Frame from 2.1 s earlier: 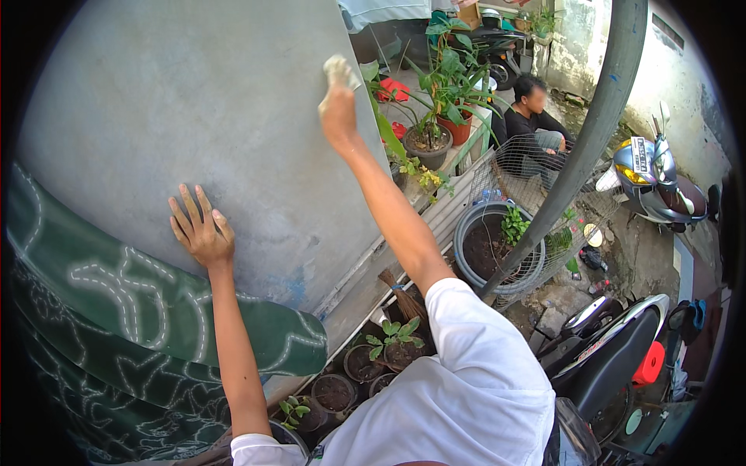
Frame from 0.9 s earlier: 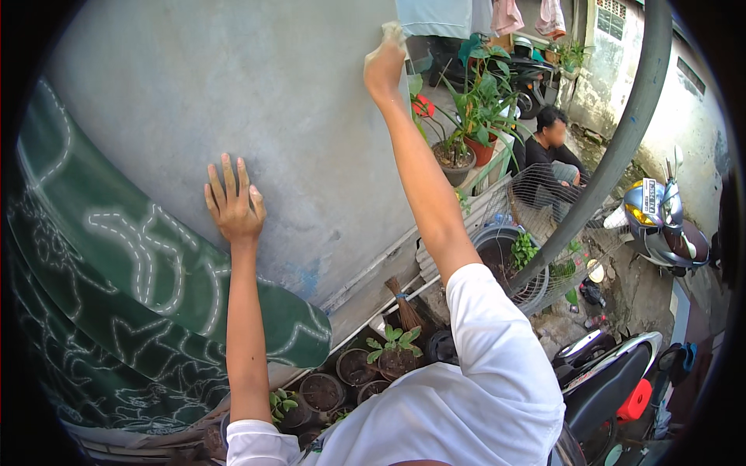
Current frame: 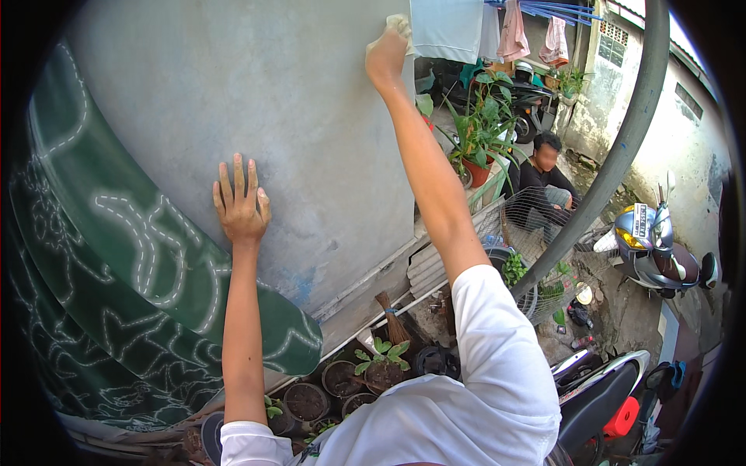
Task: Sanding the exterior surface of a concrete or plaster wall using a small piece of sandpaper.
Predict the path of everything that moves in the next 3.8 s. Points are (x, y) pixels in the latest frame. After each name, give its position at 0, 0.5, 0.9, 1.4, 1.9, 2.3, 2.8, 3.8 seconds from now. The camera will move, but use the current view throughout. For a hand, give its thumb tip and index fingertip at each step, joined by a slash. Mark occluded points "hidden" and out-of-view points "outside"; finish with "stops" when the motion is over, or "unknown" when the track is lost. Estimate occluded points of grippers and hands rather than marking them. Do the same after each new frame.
small pale sandpaper piece: (399, 27) (370, 60) (382, 60) (354, 64) (339, 60) (373, 81) (362, 66) (322, 103)
right hand: (390, 38)/(390, 22) (370, 73)/(368, 53) (371, 67)/(376, 51) (334, 73)/(340, 51) (326, 83)/(329, 55) (360, 92)/(364, 69) (334, 88)/(335, 59) (328, 114)/(331, 89)

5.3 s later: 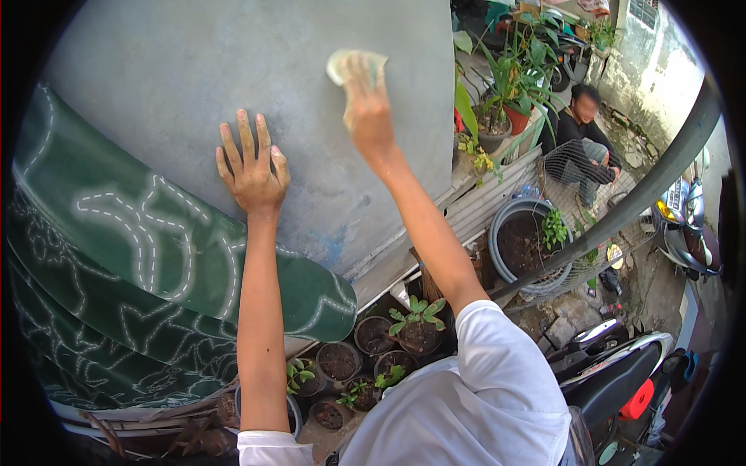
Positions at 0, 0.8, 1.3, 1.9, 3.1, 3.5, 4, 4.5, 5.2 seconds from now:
small pale sandpaper piece: (357, 68) (359, 56) (372, 50) (353, 93) (375, 91) (345, 91) (351, 109) (372, 107) (398, 103)
right hand: (361, 89)/(357, 59) (371, 71)/(369, 41) (349, 69)/(352, 40) (363, 103)/(356, 76) (347, 115)/(341, 88) (334, 116)/(331, 87) (352, 115)/(358, 90) (365, 122)/(367, 102) (367, 116)/(370, 98)

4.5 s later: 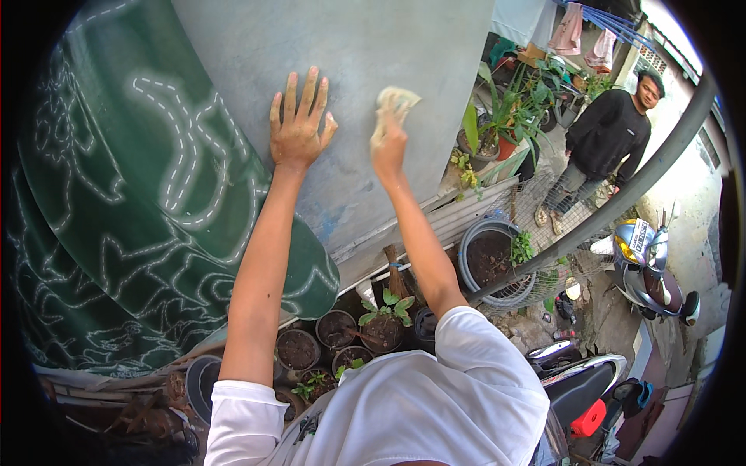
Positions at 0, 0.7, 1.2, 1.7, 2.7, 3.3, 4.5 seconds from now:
small pale sandpaper piece: (397, 103) (421, 104) (395, 107) (391, 109) (431, 83) (430, 95) (391, 114)
left hand: (322, 112)/(324, 79) (327, 110)/(328, 76) (326, 109)/(326, 76) (332, 113)/(332, 80) (341, 112)/(339, 80) (344, 105)/(341, 73) (336, 120)/(336, 86)
right hand: (388, 114)/(394, 97) (392, 109)/(398, 94) (381, 120)/(388, 104) (387, 117)/(393, 104) (415, 88)/(424, 75) (423, 91)/(429, 82) (369, 126)/(377, 110)

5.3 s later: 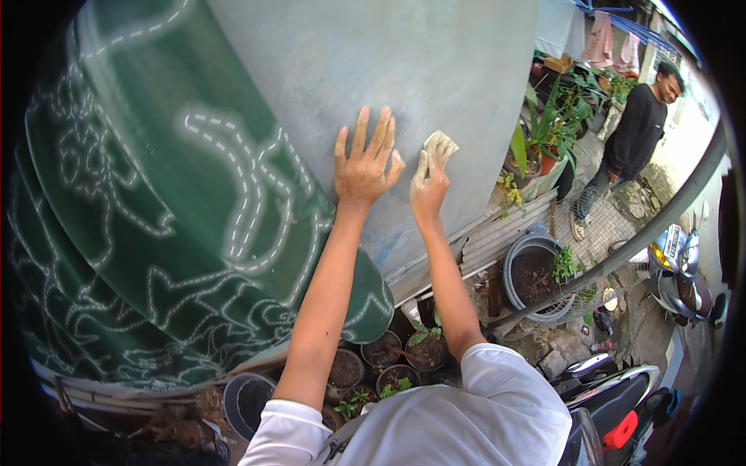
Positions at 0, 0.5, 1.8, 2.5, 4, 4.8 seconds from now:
small pale sandpaper piece: (441, 147) (450, 113) (438, 71) (450, 38) (418, 28) (383, 15)
right hand: (420, 155)/(429, 137) (440, 120)/(447, 105) (417, 86)/(422, 61) (419, 46)/(425, 20) (387, 43)/(387, 15) (379, 31)/(375, 5)

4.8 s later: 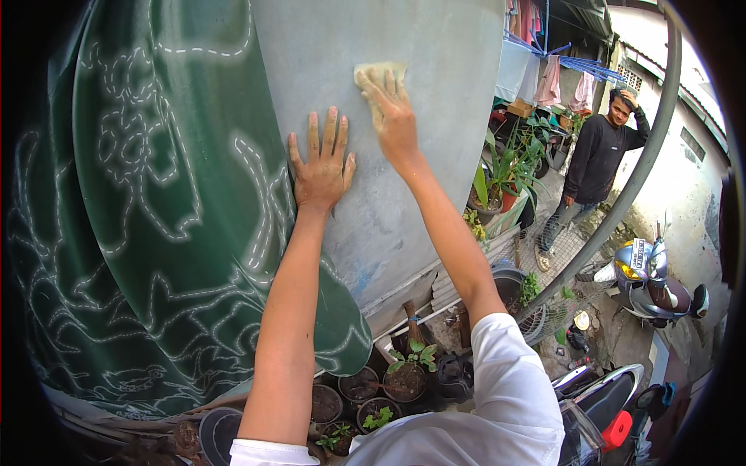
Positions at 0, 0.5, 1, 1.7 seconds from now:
small pale sandpaper piece: (380, 77) (385, 54) (387, 41) (385, 25)
right hand: (376, 89)/(375, 68) (376, 68)/(375, 46) (382, 51)/(380, 30) (378, 35)/(378, 13)

